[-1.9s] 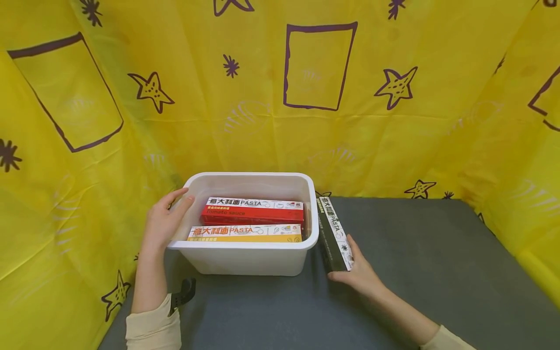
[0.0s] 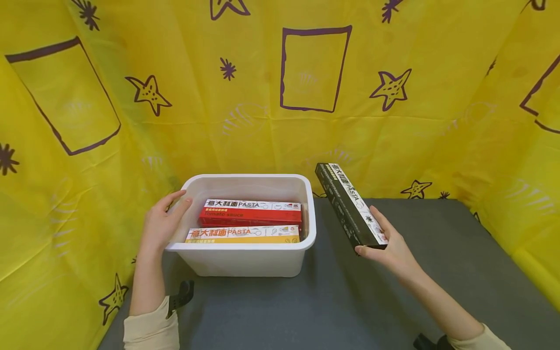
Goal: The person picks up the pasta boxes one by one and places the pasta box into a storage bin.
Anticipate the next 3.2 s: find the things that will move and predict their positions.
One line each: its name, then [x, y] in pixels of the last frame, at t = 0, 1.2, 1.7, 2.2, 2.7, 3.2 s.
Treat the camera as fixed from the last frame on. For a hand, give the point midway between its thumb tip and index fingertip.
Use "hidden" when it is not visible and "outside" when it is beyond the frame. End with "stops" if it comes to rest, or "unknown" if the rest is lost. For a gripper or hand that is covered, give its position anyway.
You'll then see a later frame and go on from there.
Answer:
black and white pasta box: [349, 205] [315, 194] [294, 202] [281, 217] [268, 217] [247, 226]
right hand: [363, 226] [332, 212] [318, 210] [308, 209] [293, 203] [278, 193]

